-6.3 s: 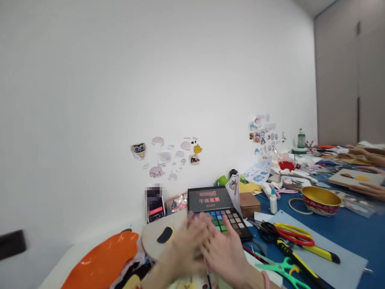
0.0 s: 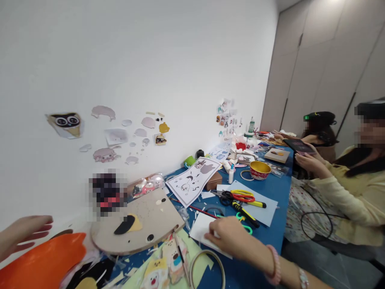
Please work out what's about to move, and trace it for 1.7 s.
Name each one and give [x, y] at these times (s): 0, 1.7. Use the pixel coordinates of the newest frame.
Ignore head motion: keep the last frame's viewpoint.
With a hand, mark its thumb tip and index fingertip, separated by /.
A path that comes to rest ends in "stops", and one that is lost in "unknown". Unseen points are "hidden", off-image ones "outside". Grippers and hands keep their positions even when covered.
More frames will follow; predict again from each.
left hand: [49, 215]/[52, 220] [99, 204]/[95, 203]
right hand: [207, 236]/[213, 238] [255, 176]/[253, 178]

